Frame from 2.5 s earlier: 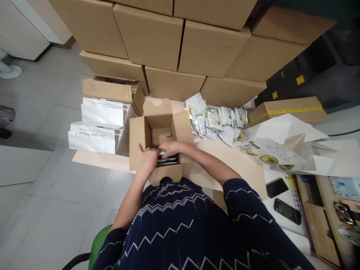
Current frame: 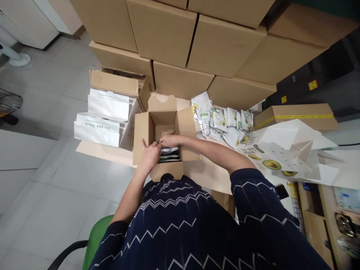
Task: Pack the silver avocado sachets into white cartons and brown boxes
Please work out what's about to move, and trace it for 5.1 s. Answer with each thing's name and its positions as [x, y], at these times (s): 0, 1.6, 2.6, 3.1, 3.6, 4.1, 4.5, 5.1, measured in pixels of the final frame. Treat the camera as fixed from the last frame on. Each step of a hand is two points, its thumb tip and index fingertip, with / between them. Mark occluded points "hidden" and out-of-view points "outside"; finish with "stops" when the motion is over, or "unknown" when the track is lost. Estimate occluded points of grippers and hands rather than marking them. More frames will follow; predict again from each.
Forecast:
silver avocado sachet: hidden [193, 123] [164, 137] [163, 142] [168, 145] stops
silver avocado sachet: hidden [197, 135] [197, 135] [197, 135] [197, 135] [197, 135] [196, 140] [195, 147]
left hand: [160, 150]/[160, 149] [159, 150]/[162, 148] [159, 150]/[163, 148] [159, 149]/[162, 148] [160, 147]/[161, 138] stops

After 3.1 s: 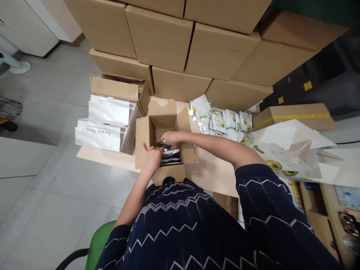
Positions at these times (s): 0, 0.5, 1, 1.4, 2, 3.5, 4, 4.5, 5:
silver avocado sachet: [164, 146] [169, 148] [171, 149] [171, 149] [171, 149] hidden hidden hidden hidden
silver avocado sachet: [197, 137] [197, 137] [197, 137] [196, 142] [196, 149] [166, 143] [169, 142] [171, 145] [171, 145]
silver avocado sachet: [218, 121] [218, 121] [218, 121] [218, 121] [218, 121] [218, 121] [218, 121] [218, 119] [224, 108]
left hand: [160, 152]/[163, 151] [161, 150]/[162, 141] [162, 151]/[163, 142] [162, 151]/[163, 142] [162, 152]/[163, 143] [161, 150]/[161, 140] [163, 149]/[162, 139] [164, 149]/[162, 139] [163, 149]/[160, 136]
right hand: [166, 144]/[165, 145] [166, 147]/[163, 146] [193, 116]/[195, 118] [188, 151]/[190, 144] [196, 146]/[198, 147] [159, 142]/[161, 142] [163, 141]/[156, 132] [212, 133]/[219, 122] [229, 114]/[228, 111]

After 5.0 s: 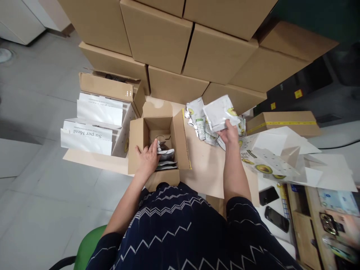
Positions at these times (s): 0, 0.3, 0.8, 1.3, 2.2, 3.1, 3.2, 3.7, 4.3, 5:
silver avocado sachet: [220, 113] [207, 92] [157, 138] [158, 142] [161, 141] [160, 141] [160, 142] [161, 142] hidden hidden
silver avocado sachet: [196, 108] [196, 108] [196, 108] [196, 108] hidden [197, 108] [199, 110] [187, 73] [157, 133] [159, 136]
right hand: [226, 119]/[224, 117] [216, 105]/[214, 99] [160, 136]/[157, 135] [159, 144]/[159, 144] [180, 99]/[178, 98] [196, 109]/[196, 105] [205, 113]/[208, 102] [206, 88]/[199, 79] [167, 132]/[162, 133] unknown

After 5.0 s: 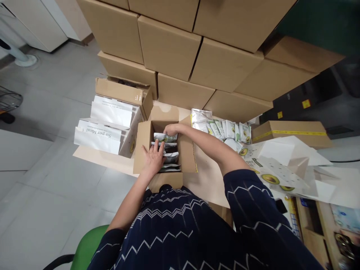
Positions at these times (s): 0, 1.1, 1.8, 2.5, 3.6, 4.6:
silver avocado sachet: hidden [205, 141] [202, 144] [199, 147] [165, 135] [167, 140]
left hand: [164, 155]/[164, 142] [164, 153]/[164, 139] [165, 153]/[164, 139] [165, 153]/[164, 139] [164, 155]/[164, 140] [164, 142]/[164, 137]

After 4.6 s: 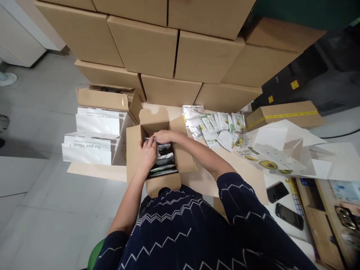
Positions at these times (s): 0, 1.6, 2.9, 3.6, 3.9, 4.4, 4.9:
silver avocado sachet: [210, 137] hidden hidden [161, 136] stops
silver avocado sachet: [195, 130] [195, 130] [195, 130] [193, 131] [192, 131] [190, 127] [207, 132]

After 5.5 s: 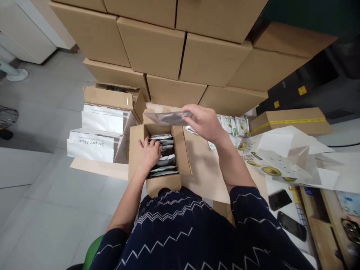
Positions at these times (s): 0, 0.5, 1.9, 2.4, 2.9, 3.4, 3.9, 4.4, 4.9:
silver avocado sachet: [168, 118] [159, 135] [163, 141] [166, 143] stops
silver avocado sachet: [194, 123] [194, 123] [194, 123] [194, 123] [194, 123] [193, 121] [193, 133] [193, 143] [211, 99]
left hand: [161, 146]/[159, 146] [160, 146]/[159, 147] [154, 144]/[156, 137] [159, 143]/[159, 141] stops
right hand: [186, 117]/[180, 112] [152, 129]/[149, 129] [156, 143]/[158, 144] unknown

